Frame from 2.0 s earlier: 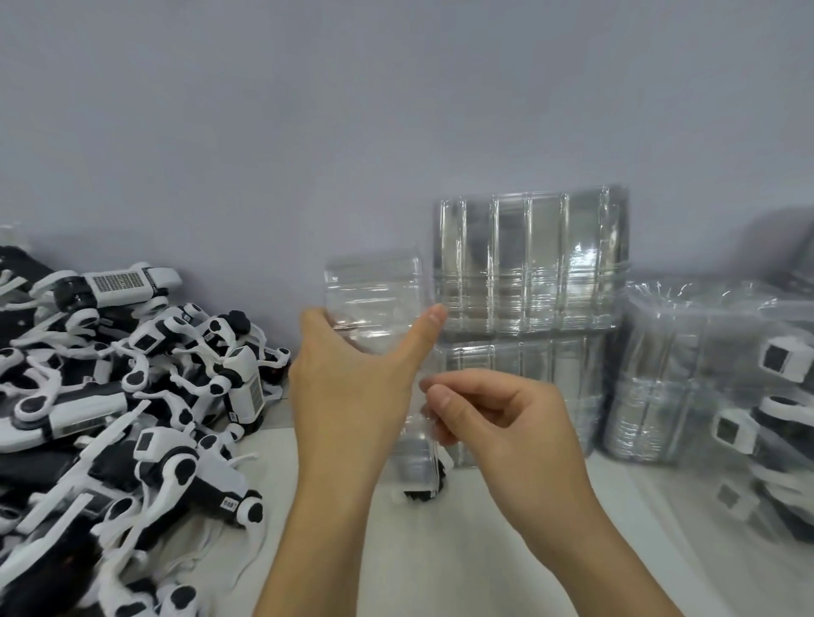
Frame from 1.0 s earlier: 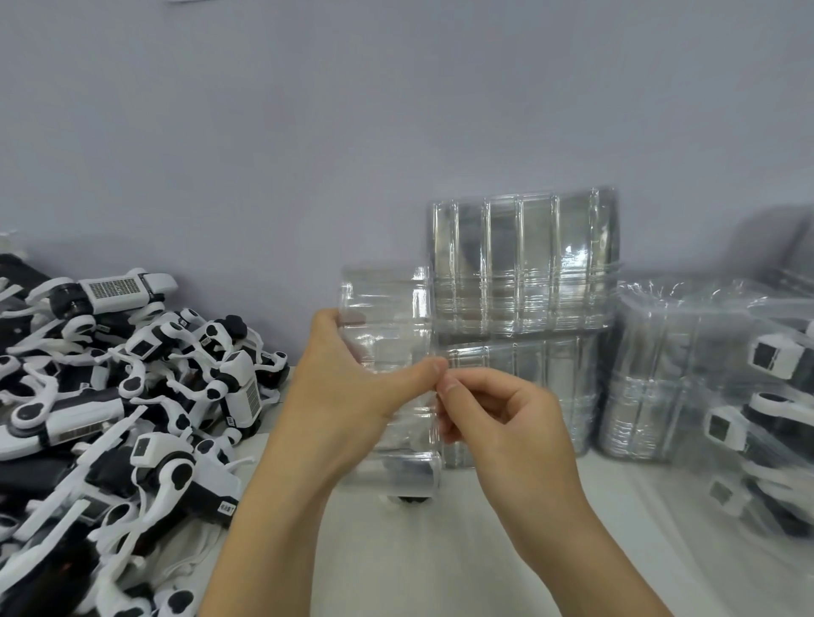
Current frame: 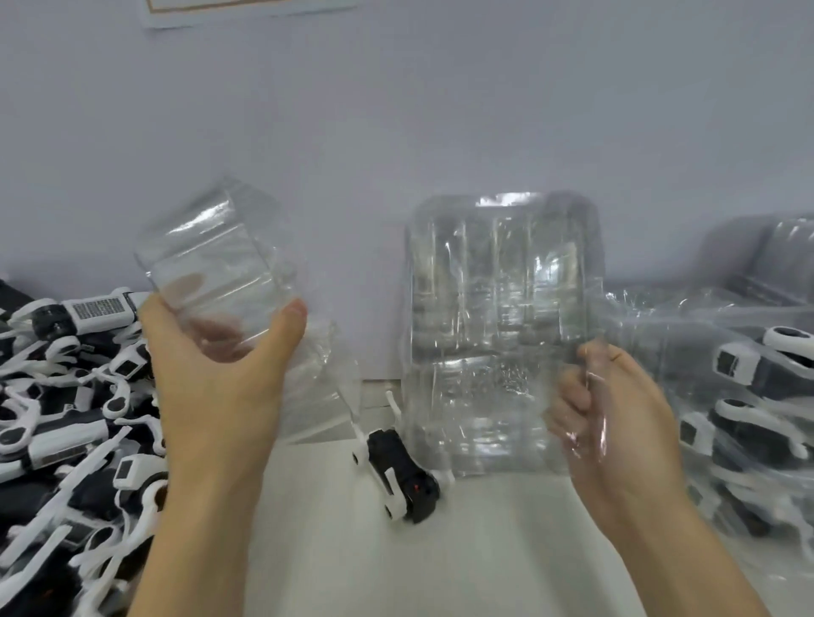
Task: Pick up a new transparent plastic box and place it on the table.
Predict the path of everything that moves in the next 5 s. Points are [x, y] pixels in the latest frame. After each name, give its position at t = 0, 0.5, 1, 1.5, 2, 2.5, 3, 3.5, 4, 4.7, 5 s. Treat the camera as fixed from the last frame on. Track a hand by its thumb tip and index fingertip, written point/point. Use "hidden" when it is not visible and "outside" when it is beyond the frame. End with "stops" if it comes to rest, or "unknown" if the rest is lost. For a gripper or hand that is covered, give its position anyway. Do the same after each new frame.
clear plastic blister tray: [505, 333] [604, 289] [584, 304] [542, 316] [468, 328] [478, 396] [491, 416] [510, 385] [485, 414] [452, 471] [440, 533]
bunch of nested clear plastic trays: [248, 312] [500, 113] [502, 211] [497, 221] stops
black-and-white robot dog toy: [401, 473] [401, 473] [401, 473] [401, 473] [401, 473] [401, 473] [401, 473] [406, 487] [372, 442] [310, 388] [295, 361]
left hand: [300, 298]/[216, 273] [490, 183]/[488, 56] [534, 210]/[517, 155] [477, 311]/[459, 303] [394, 318]/[380, 303] [441, 416]/[416, 312] [348, 305]/[376, 329] [407, 435]/[404, 461] [372, 448]/[350, 454] [290, 345]/[298, 370] [262, 327]/[272, 348]
right hand: [581, 347]/[584, 367] [627, 348]/[647, 359] [615, 357]/[629, 361] [583, 349]/[583, 358] [561, 343]/[542, 334] [601, 346]/[585, 279] [579, 363]/[567, 297] [609, 337]/[566, 301] [575, 358]/[524, 348] [506, 409]/[490, 420] [482, 435]/[488, 461]

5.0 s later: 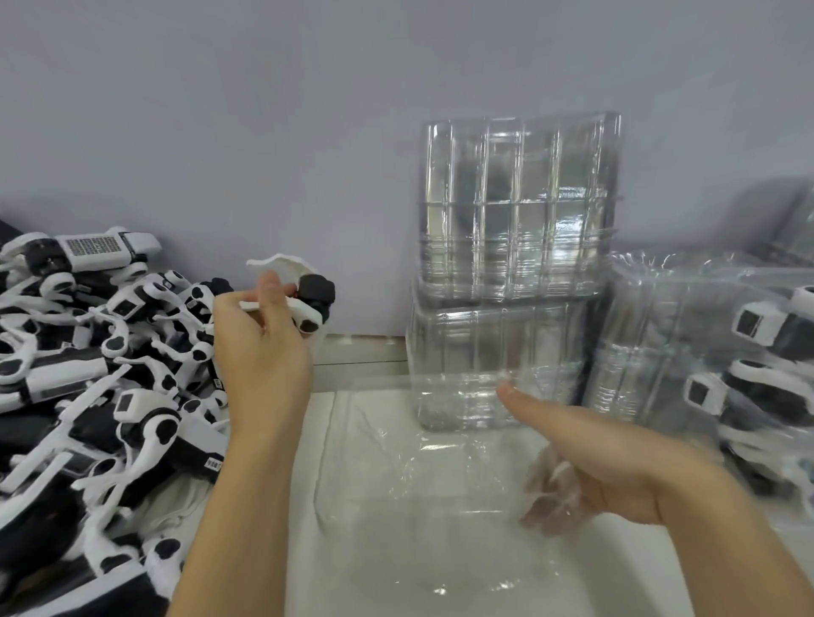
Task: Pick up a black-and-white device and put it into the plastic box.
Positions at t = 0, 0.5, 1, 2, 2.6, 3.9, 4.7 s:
clear plastic blister tray: [443, 477] [450, 482] [453, 491] [453, 491] [453, 491] [436, 481] [433, 486]
black-and-white robot dog toy: [300, 303] [324, 306] [388, 244] [476, 330] [469, 347] [435, 415] [424, 425]
left hand: [266, 265]/[276, 289] [311, 263]/[295, 280] [404, 269]/[347, 245] [384, 252]/[387, 230] [433, 310]/[433, 303] [380, 408]/[388, 395] [385, 394]/[400, 395]
right hand: [490, 384]/[493, 413] [504, 383]/[535, 404] [495, 331]/[475, 355] [464, 364]/[458, 350] [459, 373]/[462, 339] [427, 444]/[433, 409] [415, 445]/[428, 422]

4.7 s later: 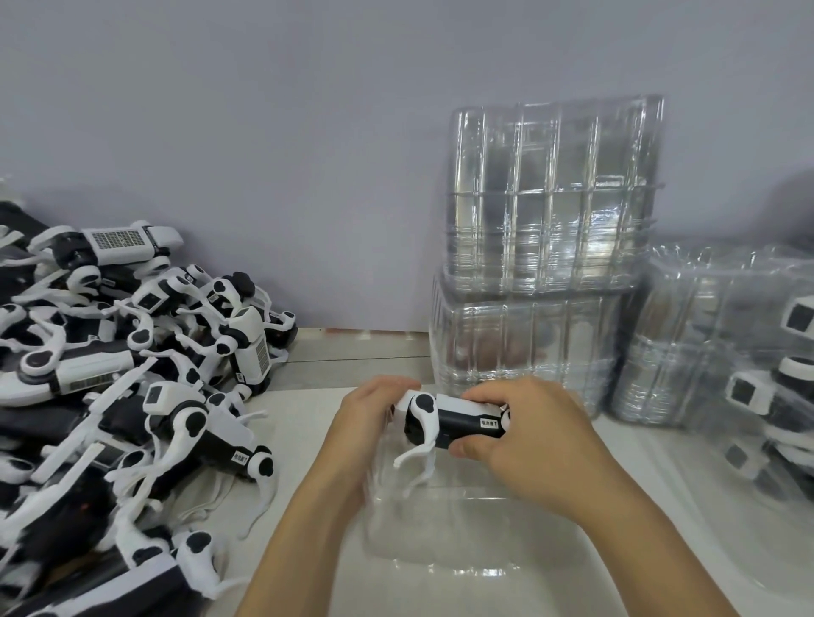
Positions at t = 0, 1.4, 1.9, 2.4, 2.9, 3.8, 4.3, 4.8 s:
black-and-white robot dog toy: [455, 421] [458, 435] [458, 437] [463, 444] [449, 440] [470, 444] [471, 442] [483, 441]
left hand: [412, 389]/[426, 390] [404, 419]/[419, 390] [408, 426]/[423, 395] [403, 438]/[422, 400] [403, 440]/[419, 400] [405, 427]/[418, 397] [404, 433]/[420, 401] [499, 424]/[509, 398]
right hand: [443, 442]/[456, 418] [453, 445]/[444, 414] [454, 450]/[444, 410] [455, 412]/[454, 397] [407, 437]/[406, 407] [496, 442]/[506, 414] [503, 422]/[510, 412] [500, 427]/[511, 415]

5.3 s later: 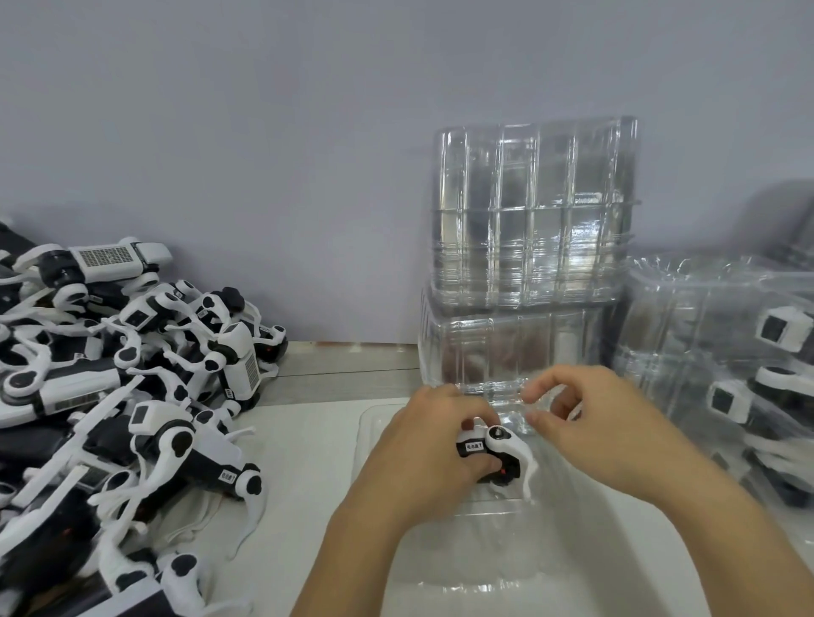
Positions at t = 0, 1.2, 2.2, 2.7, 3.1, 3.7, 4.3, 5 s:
black-and-white robot dog toy: [476, 453] [477, 456] [486, 460] [459, 462] [458, 460] [457, 456] [462, 454] [467, 452]
left hand: [506, 454]/[506, 426] [499, 444]/[496, 426] [519, 437]/[493, 441] [409, 374]/[415, 369] [386, 430]/[373, 425] [379, 422]/[366, 414] [444, 419]/[452, 414] [495, 546]/[477, 424]
right hand: [518, 409]/[520, 404] [517, 433]/[540, 429] [516, 434]/[540, 432] [515, 435]/[540, 434] [528, 432]/[547, 469] [535, 443]/[546, 459] [531, 436]/[539, 430] [536, 434]/[545, 443]

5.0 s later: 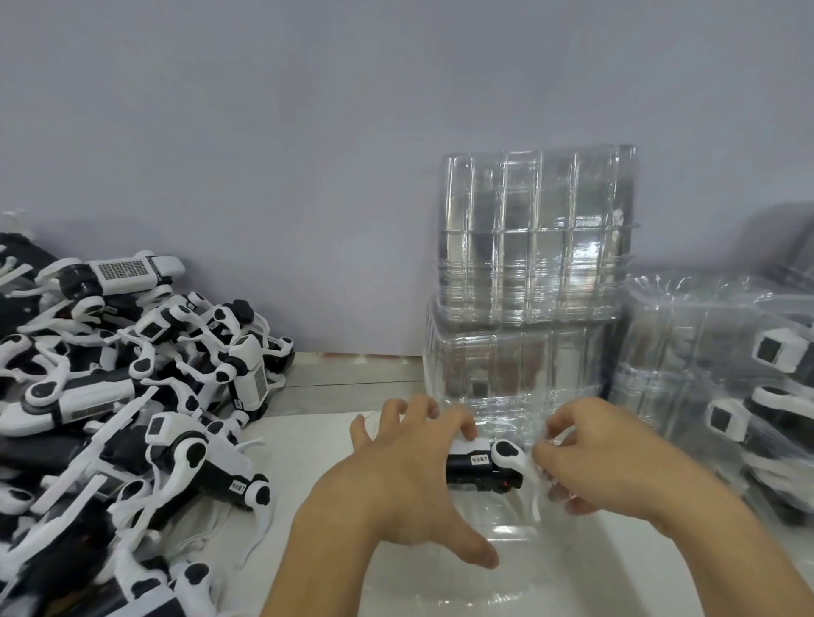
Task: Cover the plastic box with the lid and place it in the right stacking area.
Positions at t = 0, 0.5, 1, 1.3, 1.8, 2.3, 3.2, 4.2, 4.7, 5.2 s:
clear plastic blister tray: [466, 502] [454, 447] [379, 324] [370, 325] [371, 323] [378, 329] [429, 373] [411, 336] [428, 345] [437, 345]
black-and-white robot dog toy: [471, 466] [446, 419] [401, 312] [398, 311] [399, 315] [407, 319] [446, 350] [417, 323] [426, 326] [432, 330]
left hand: [498, 560]/[480, 438] [467, 509]/[460, 388] [346, 302]/[393, 312] [312, 305]/[396, 322] [315, 312]/[395, 324] [319, 312]/[399, 324] [378, 333]/[417, 332] [373, 321]/[419, 325] [393, 299]/[422, 318] [386, 305]/[418, 320]
right hand: [539, 449]/[547, 458] [563, 361]/[554, 372] [459, 357]/[454, 329] [434, 376]/[431, 347] [433, 380]/[427, 356] [434, 387]/[431, 363] [482, 324]/[488, 292] [457, 388]/[452, 358] [443, 405]/[445, 363] [444, 385]/[444, 374]

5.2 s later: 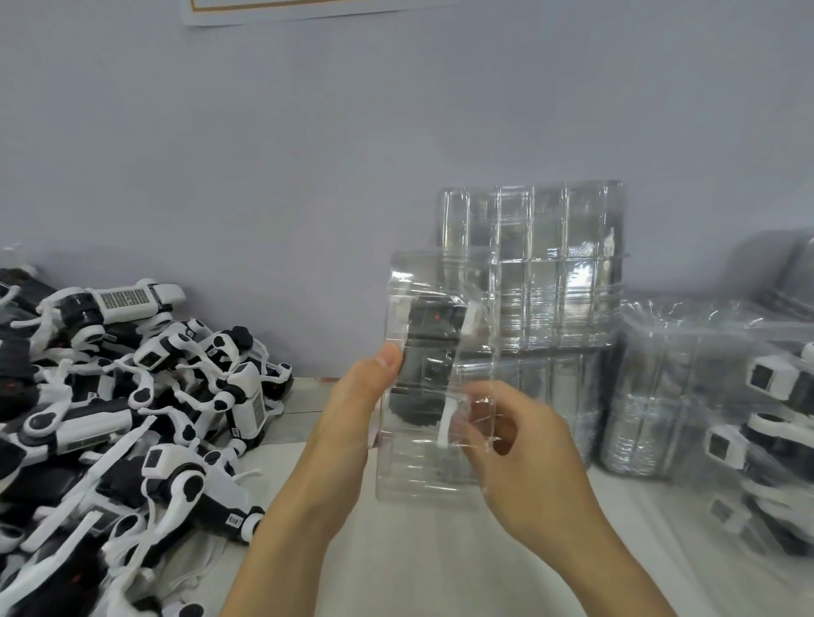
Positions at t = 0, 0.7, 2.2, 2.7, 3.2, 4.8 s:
clear plastic blister tray: [435, 375] [455, 437] [486, 401] [517, 399] [593, 319] hidden
black-and-white robot dog toy: [430, 361] [444, 417] [480, 372] [495, 376] [569, 291] hidden
left hand: [385, 340]/[416, 350] [477, 523]/[433, 395] [412, 358]/[399, 353] [556, 539]/[510, 353] [613, 409]/[562, 282] unknown
right hand: [443, 415]/[443, 405] [564, 368]/[526, 378] [556, 362]/[555, 323] [557, 352]/[576, 289] [700, 318]/[619, 310] [610, 390]/[604, 378]

